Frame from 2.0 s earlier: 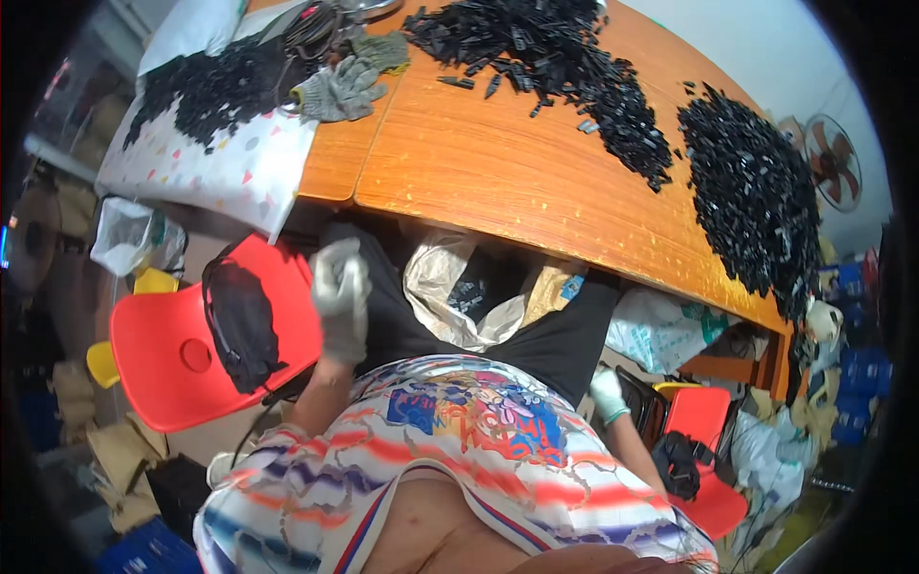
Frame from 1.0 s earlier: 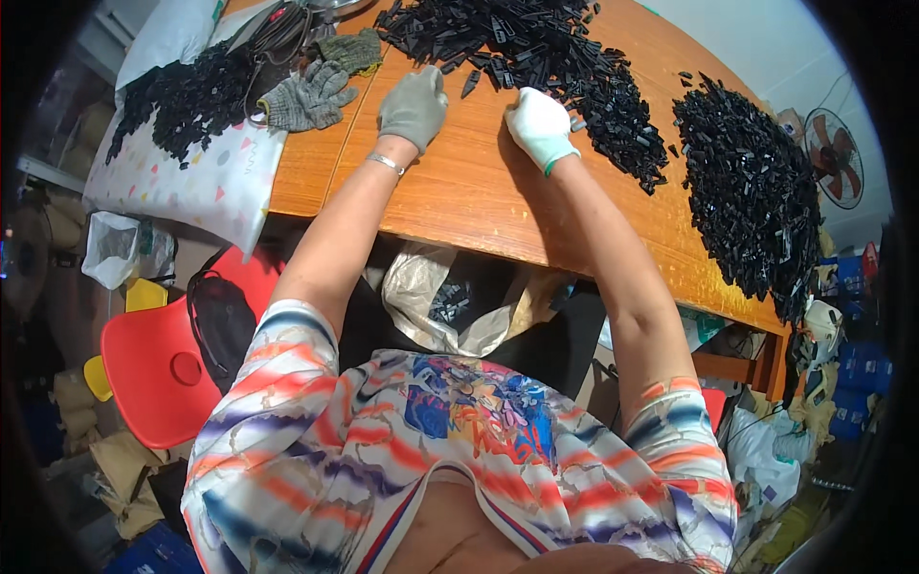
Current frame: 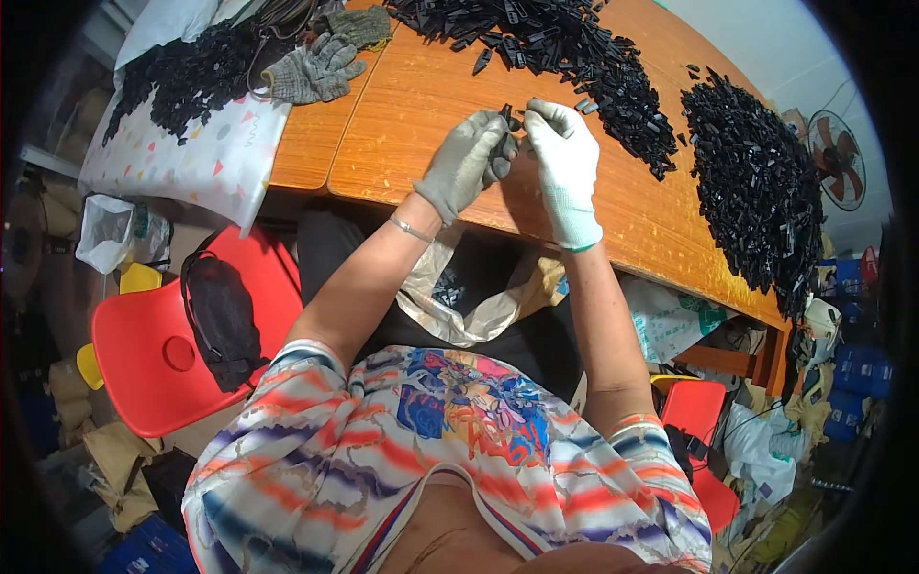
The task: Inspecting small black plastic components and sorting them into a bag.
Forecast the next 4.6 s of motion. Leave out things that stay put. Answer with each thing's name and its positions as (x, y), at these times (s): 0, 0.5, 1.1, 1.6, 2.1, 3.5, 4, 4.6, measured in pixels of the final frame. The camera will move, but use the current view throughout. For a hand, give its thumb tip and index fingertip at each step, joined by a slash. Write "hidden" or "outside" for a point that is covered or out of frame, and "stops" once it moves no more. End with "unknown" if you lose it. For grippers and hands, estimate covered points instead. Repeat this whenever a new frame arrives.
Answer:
long black plastic clip: (482, 62) (482, 62) (482, 62) (482, 62) (482, 62) hidden (490, 76) (498, 108)
left hand: (500, 118)/(510, 129) (505, 126)/(510, 136) (513, 129)/(520, 135) (481, 109)/(492, 131) (494, 111)/(499, 130) (484, 62)/(497, 54) (485, 85)/(479, 77) (496, 115)/(503, 120)
right hand: (533, 116)/(531, 110) (529, 116)/(531, 108) (528, 122)/(529, 120) (499, 124)/(504, 121) (510, 120)/(517, 119) (531, 99)/(538, 102) (524, 119)/(527, 127) (517, 97)/(521, 92)

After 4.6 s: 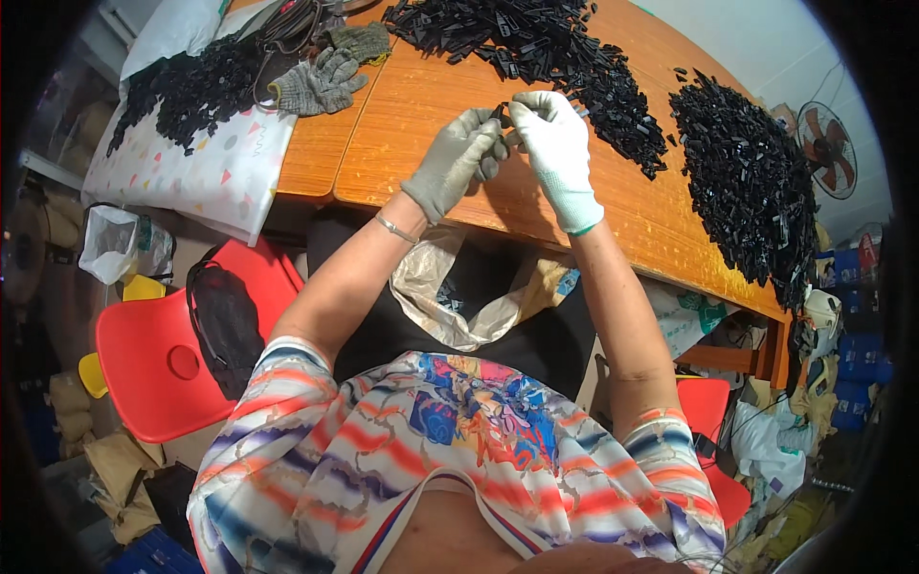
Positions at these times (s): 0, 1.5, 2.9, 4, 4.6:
long black plastic clip: (497, 115) (506, 149) hidden hidden hidden
bunch of black plastic clips: (438, 24) (438, 24) (438, 24) (483, 61) (480, 96)
left hand: (495, 122)/(502, 127) (497, 140)/(503, 141) (463, 155)/(471, 138) (483, 31)/(466, 16) (417, 38)/(411, 30)
right hand: (515, 105)/(518, 101) (532, 139)/(522, 138) (577, 119)/(574, 103) (570, 119)/(575, 117) (570, 117)/(574, 115)

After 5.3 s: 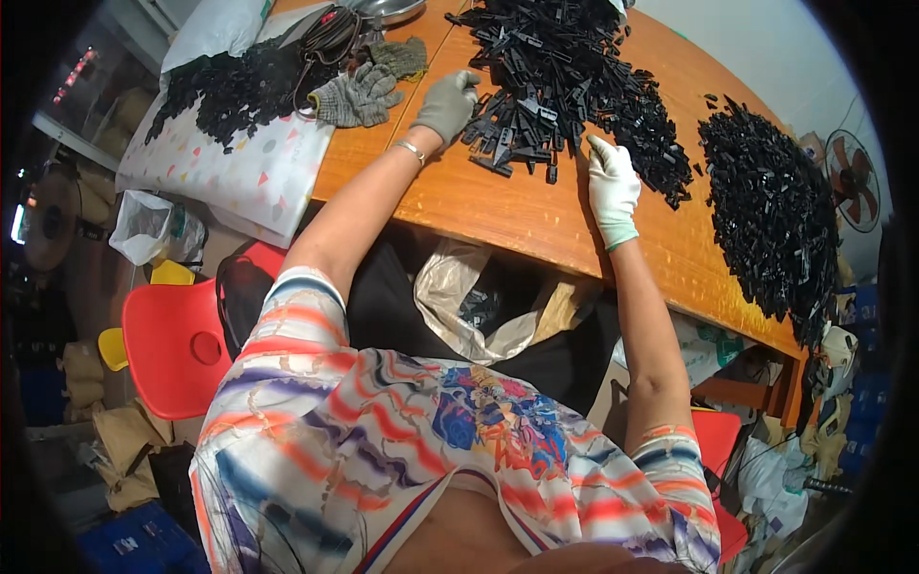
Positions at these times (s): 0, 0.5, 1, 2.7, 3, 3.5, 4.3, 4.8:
long black plastic clip: hidden hidden (503, 111) (537, 178) (542, 209) hidden hidden hidden
long black plastic clip: hidden hidden hidden hidden hidden hidden (554, 167) (539, 180)
left hand: (475, 91)/(475, 81) (476, 100)/(466, 97) (495, 118)/(506, 125) (529, 175)/(537, 176) (535, 194)/(543, 188) (501, 276)/(513, 250) (540, 161)/(538, 151) (537, 146)/(535, 143)
right hand: (593, 151)/(594, 137) (576, 167)/(579, 157) (584, 166)/(583, 160) (565, 173)/(553, 167) (555, 203)/(538, 196) (572, 203)/(567, 208) (561, 154)/(567, 147) (569, 164)/(569, 155)

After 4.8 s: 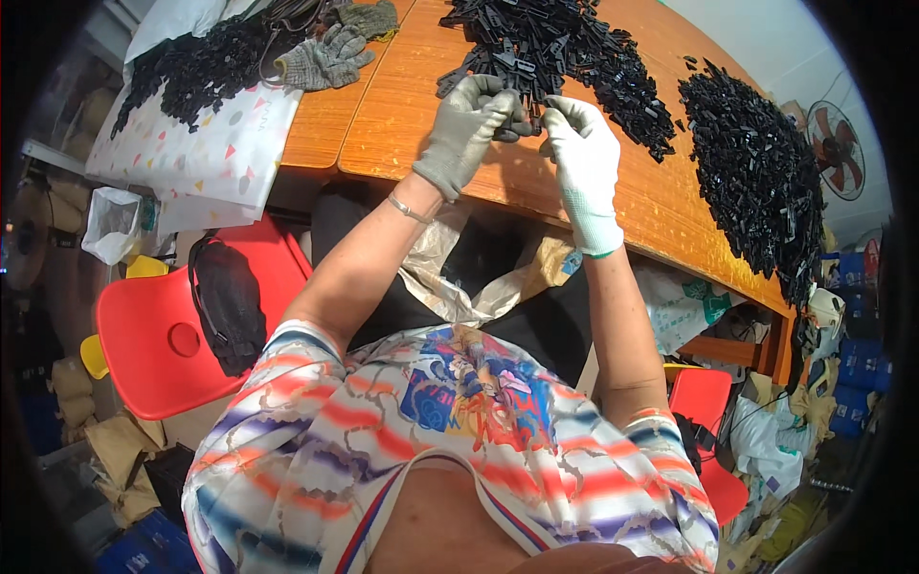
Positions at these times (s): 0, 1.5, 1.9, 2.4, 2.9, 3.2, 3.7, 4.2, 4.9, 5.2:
left hand: (515, 93)/(512, 91) (514, 118)/(518, 123) (516, 120)/(524, 132) (520, 120)/(524, 129) (503, 191)/(503, 211) (469, 258)/(476, 235) (468, 125)/(475, 111) (478, 121)/(476, 108) (471, 122)/(459, 111) (464, 125)/(457, 112)
right hand: (549, 110)/(549, 102) (531, 118)/(533, 103) (522, 127)/(525, 121) (548, 115)/(540, 112) (516, 177)/(514, 189) (575, 173)/(567, 172) (614, 127)/(616, 121) (585, 136)/(585, 131) (575, 147)/(566, 144) (566, 157)/(562, 160)

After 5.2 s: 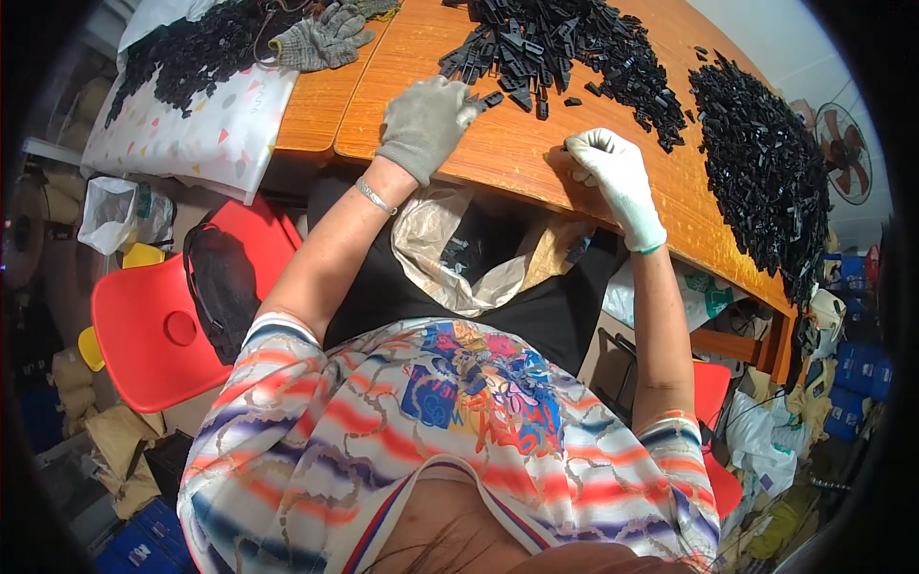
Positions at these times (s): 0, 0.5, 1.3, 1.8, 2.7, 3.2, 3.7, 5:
long black plastic clip: (490, 100) (480, 98) (489, 118) (492, 100) (500, 102) (490, 104) (505, 86) hidden
left hand: (467, 107)/(460, 93) (457, 98)/(450, 81) (479, 103)/(498, 104) (485, 104)/(497, 113) (490, 107)/(498, 106) (487, 104)/(498, 111) (504, 83)/(510, 98) (490, 141)/(487, 128)
right hand: (574, 143)/(569, 146) (556, 143)/(545, 138) (503, 102)/(500, 93) (517, 92)/(515, 80) (513, 102)/(517, 88) (496, 104)/(501, 92) (513, 90)/(513, 85) (557, 94)/(572, 101)

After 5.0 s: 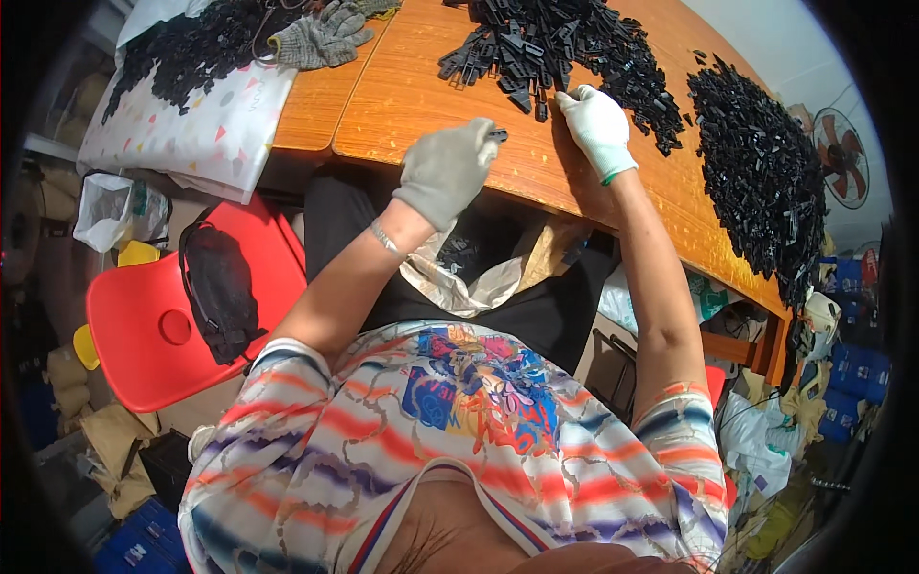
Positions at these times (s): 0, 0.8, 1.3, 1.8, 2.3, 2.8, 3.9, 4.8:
long black plastic clip: (497, 136) (501, 112) (505, 112) (510, 109) (507, 118) (522, 104) hidden hidden
left hand: (488, 142)/(485, 129) (502, 133)/(496, 107) (493, 115)/(507, 114) (501, 112)/(510, 115) (497, 120)/(506, 121) (514, 103)/(522, 115) (459, 129)/(470, 103) (493, 65)/(490, 62)
right hand: (556, 95)/(570, 103) (542, 130)/(543, 129) (528, 107)/(522, 98) (526, 107)/(520, 97) (507, 128)/(514, 116) (533, 108)/(531, 103) (583, 76)/(586, 83) (596, 104)/(596, 99)

